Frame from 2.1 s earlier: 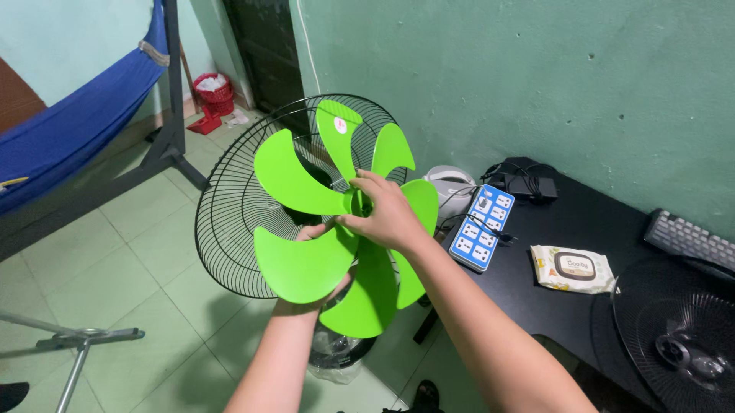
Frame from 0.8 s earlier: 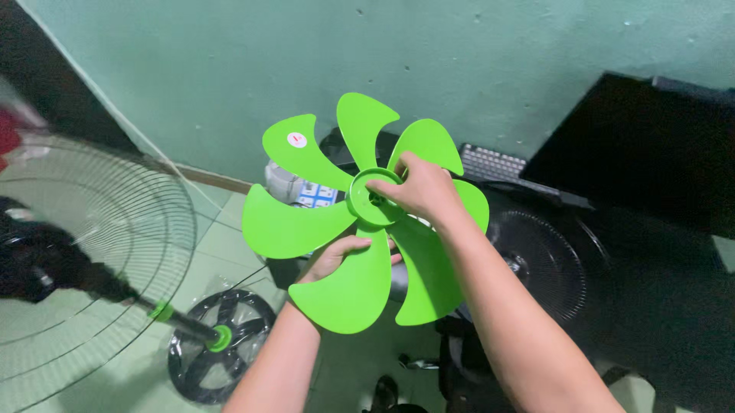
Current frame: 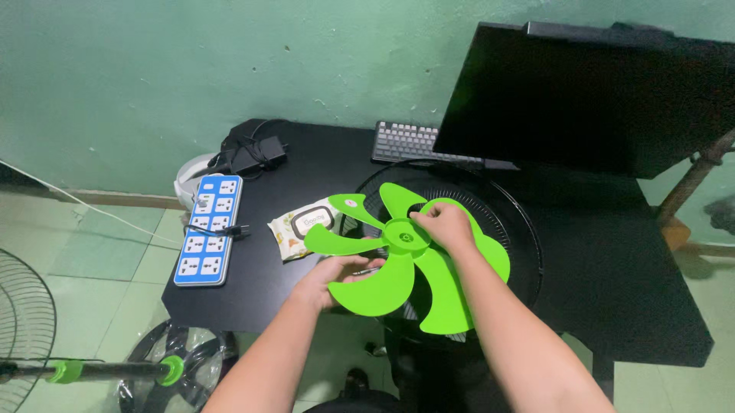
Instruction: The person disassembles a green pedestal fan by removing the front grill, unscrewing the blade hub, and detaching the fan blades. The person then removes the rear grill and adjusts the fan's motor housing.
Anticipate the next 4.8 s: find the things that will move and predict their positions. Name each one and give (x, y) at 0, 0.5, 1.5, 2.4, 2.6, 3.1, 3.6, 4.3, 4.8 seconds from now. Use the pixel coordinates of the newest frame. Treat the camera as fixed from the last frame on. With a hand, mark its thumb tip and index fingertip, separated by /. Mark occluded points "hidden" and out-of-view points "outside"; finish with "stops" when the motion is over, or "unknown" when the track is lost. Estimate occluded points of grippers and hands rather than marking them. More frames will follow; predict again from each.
left hand: (365, 260)/(372, 243) (329, 244)/(342, 243) (166, 240)/(181, 236) outside outside outside outside outside outside
right hand: (413, 217)/(433, 225) (420, 238)/(433, 242) (301, 162)/(306, 158) outside outside outside outside stops

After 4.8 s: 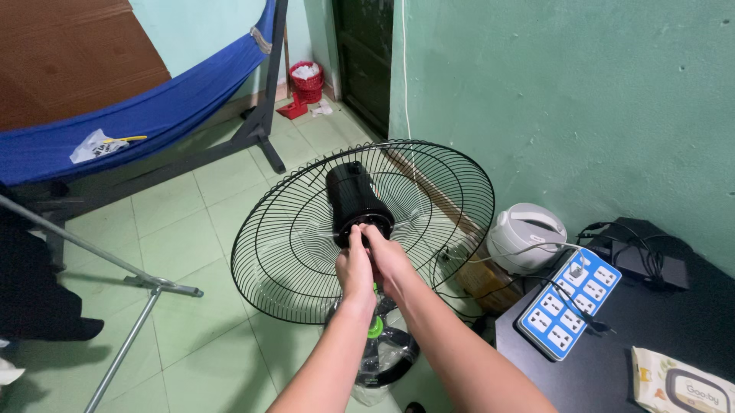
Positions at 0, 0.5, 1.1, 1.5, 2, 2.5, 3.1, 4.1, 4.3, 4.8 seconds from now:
left hand: (353, 229)/(371, 243) (359, 222)/(366, 247) (364, 221)/(368, 256) (356, 220)/(365, 250) (359, 219)/(363, 247) (357, 222)/(365, 248) (352, 225)/(367, 250) (362, 222)/(368, 252) (361, 225)/(372, 251) (358, 223)/(362, 258)
right hand: (364, 225)/(360, 249) (383, 219)/(361, 246) (373, 220)/(370, 254) (367, 219)/(364, 254) (366, 222)/(359, 252) (364, 224)/(364, 249) (360, 230)/(363, 243) (376, 224)/(376, 241) (373, 224)/(376, 240) (368, 225)/(378, 240)

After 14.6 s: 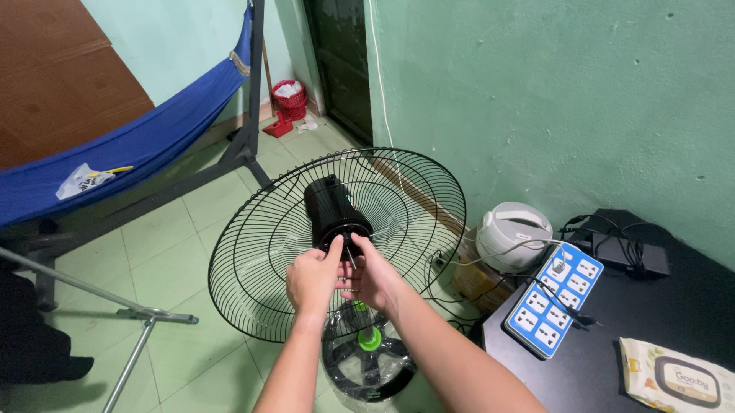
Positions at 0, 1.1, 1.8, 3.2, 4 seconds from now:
right hand: (355, 235)/(340, 264) (359, 232)/(350, 262) (361, 233)/(355, 260) (369, 234)/(350, 265) (368, 234)/(346, 266)

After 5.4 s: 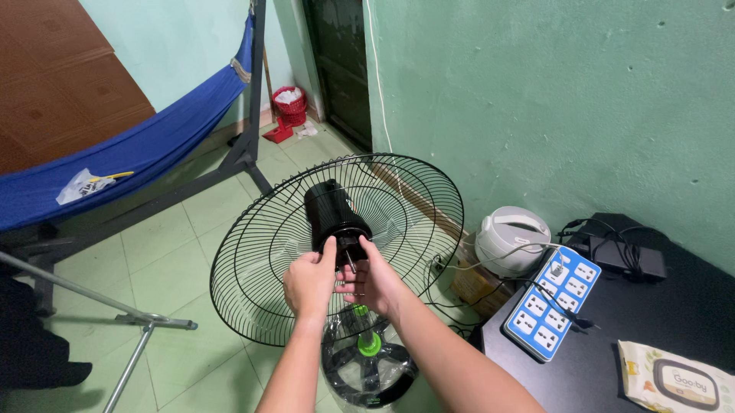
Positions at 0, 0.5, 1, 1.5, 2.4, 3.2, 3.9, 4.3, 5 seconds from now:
left hand: (331, 240)/(329, 264) (331, 245)/(328, 263) (331, 246)/(330, 262) (331, 242)/(328, 258) (334, 240)/(334, 265) (330, 244)/(338, 265) (334, 244)/(337, 268) (328, 254)/(343, 268) (328, 252)/(345, 268)
right hand: (364, 238)/(345, 268) (351, 237)/(349, 265) (360, 235)/(344, 267) (361, 233)/(350, 269) (361, 238)/(349, 268) (363, 238)/(345, 265) (357, 237)/(352, 263) (344, 240)/(356, 257) (346, 240)/(353, 259)

